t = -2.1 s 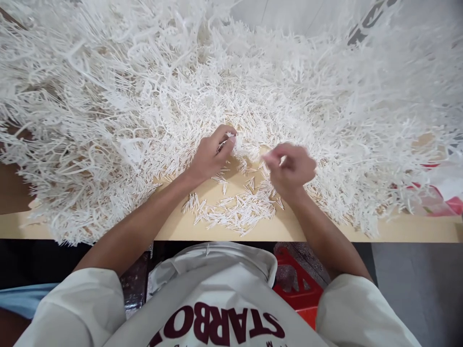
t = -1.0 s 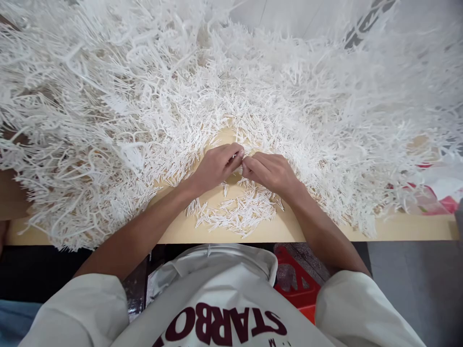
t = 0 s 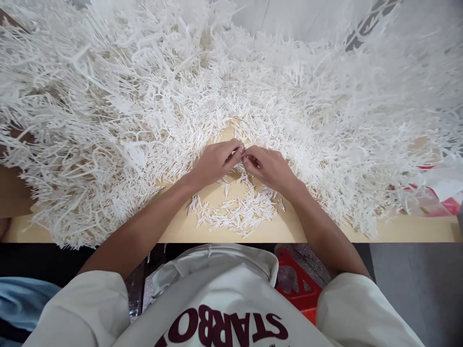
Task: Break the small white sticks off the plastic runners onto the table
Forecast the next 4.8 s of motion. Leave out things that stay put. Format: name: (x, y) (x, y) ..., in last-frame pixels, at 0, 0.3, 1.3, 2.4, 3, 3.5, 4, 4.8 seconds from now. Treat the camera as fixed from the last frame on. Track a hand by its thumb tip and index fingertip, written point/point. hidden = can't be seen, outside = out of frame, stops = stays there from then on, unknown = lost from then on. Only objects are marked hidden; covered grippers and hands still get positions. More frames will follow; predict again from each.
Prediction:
white branched plastic runner: (239, 161) (240, 165) (244, 160) (236, 153) (230, 141) (240, 150) (241, 153) (242, 160)
left hand: (243, 151)/(240, 155) (244, 153)/(240, 155) (248, 151)/(249, 149) (243, 143)/(240, 145) (224, 124)/(223, 132) (238, 143)/(242, 141) (242, 152)/(243, 148) (240, 153)/(244, 152)
right hand: (245, 159)/(249, 163) (250, 160)/(248, 164) (250, 152)/(253, 157) (242, 151)/(247, 157) (236, 196)/(239, 203) (239, 154)/(245, 147) (249, 148)/(250, 148) (248, 152)/(253, 158)

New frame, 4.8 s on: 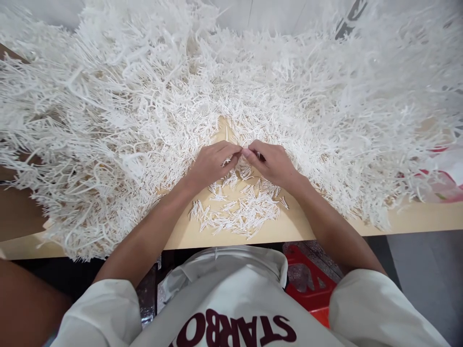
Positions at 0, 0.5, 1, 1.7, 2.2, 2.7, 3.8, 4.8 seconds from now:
white branched plastic runner: (238, 162) (232, 159) (237, 156) (234, 159) (237, 164) (237, 169) (217, 151) (234, 166)
left hand: (236, 155)/(240, 154) (233, 149)/(233, 150) (237, 152)/(237, 151) (235, 151)/(235, 152) (240, 161)/(235, 162) (238, 168)/(233, 168) (217, 132)/(216, 138) (240, 160)/(238, 158)
right hand: (243, 153)/(249, 159) (232, 179)/(240, 185) (252, 136)/(248, 152) (238, 155)/(245, 157) (243, 162)/(248, 166) (245, 166)/(253, 169) (251, 166)/(255, 173) (239, 165)/(247, 175)

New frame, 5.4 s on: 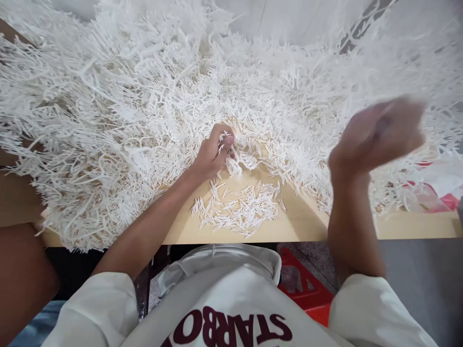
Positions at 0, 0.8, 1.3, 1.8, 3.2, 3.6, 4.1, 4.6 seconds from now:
left hand: (233, 139)/(233, 138) (242, 155)/(241, 156) (235, 141)/(232, 145) (241, 155)/(239, 157) (240, 141)/(235, 150) (236, 140)/(233, 150) (235, 136)/(232, 146) (220, 129)/(223, 140)
right hand: (352, 130)/(343, 124) (243, 162)/(246, 167) (246, 181)/(249, 189) (238, 166)/(244, 173) (241, 180)/(251, 191) (246, 157)/(244, 168) (226, 216)/(237, 223) (279, 150)/(274, 127)

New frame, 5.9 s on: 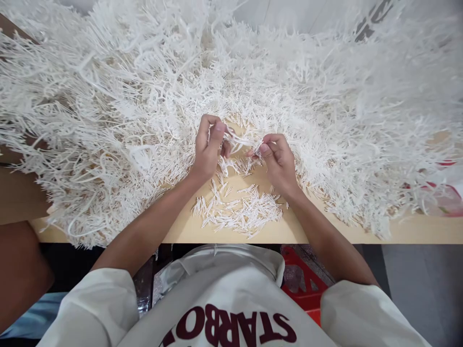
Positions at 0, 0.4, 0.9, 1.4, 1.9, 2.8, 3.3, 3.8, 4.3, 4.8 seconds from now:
white branched plastic runner: (237, 145) (244, 150) (243, 153) (244, 160) (245, 160) (244, 150) (242, 161) (244, 168) (246, 168) (244, 153)
left hand: (225, 129)/(230, 124) (253, 151)/(256, 145) (250, 151)/(249, 146) (246, 154)/(251, 150) (245, 155)/(247, 152) (243, 146)/(242, 145) (244, 157)/(248, 154) (248, 165)/(243, 165) (252, 167)/(252, 165) (247, 147)/(244, 153)
right hand: (262, 147)/(262, 145) (261, 148)/(259, 147) (257, 149)/(254, 146) (252, 154)/(253, 150) (256, 155)/(254, 154) (274, 135)/(260, 144) (250, 157)/(248, 154) (255, 168)/(256, 174) (256, 163)/(263, 172) (282, 157)/(275, 170)

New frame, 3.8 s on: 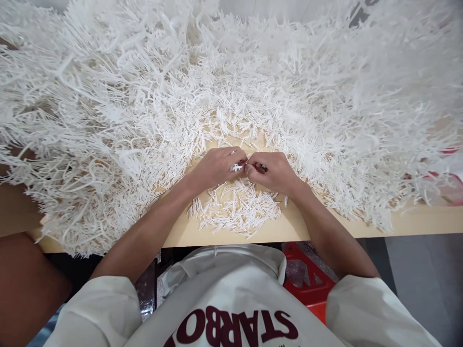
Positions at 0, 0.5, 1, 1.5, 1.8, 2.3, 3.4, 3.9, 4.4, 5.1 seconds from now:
white branched plastic runner: (239, 168) (241, 168) (238, 152) (239, 162) (238, 168) (235, 163) (233, 152) (235, 162) (234, 154) (232, 156)
left hand: (243, 164)/(238, 164) (246, 166)/(247, 163) (240, 145)/(238, 151) (225, 162)/(239, 160) (237, 167)/(237, 168) (239, 160)/(236, 167) (229, 149)/(230, 153) (232, 162)/(236, 163) (230, 149)/(229, 155) (226, 158)/(232, 157)
right hand: (249, 167)/(251, 173) (250, 162)/(258, 171) (275, 154)/(269, 168) (243, 162)/(247, 162) (248, 166)/(260, 172) (243, 164)/(248, 167) (268, 150)/(261, 165) (242, 167)/(247, 173) (271, 136)/(266, 153) (254, 174)/(261, 185)

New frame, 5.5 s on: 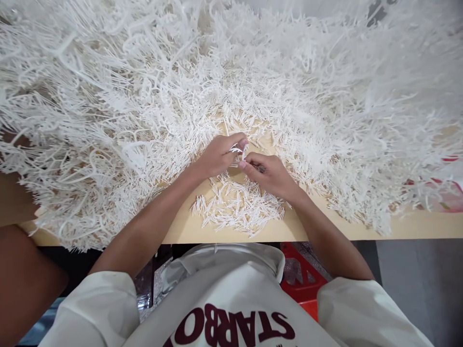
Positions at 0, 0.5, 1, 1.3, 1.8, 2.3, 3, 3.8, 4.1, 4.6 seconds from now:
white branched plastic runner: (239, 153) (235, 147) (241, 148) (248, 144) (249, 143) (250, 145) (249, 142) (249, 144) (250, 138) (247, 134)
left hand: (239, 150)/(237, 154) (237, 141)/(238, 146) (239, 129)/(245, 134) (243, 133)/(249, 135) (252, 143)/(248, 143) (248, 133)/(245, 146) (244, 128)/(235, 137) (213, 108)/(226, 117) unknown
right hand: (243, 162)/(249, 171) (256, 179)/(259, 188) (258, 145)/(255, 139) (267, 137)/(262, 138) (273, 135)/(264, 134) (255, 148)/(252, 139) (262, 139)/(257, 148) (262, 138)/(263, 140) (259, 144)/(259, 142) (256, 150)/(259, 130)

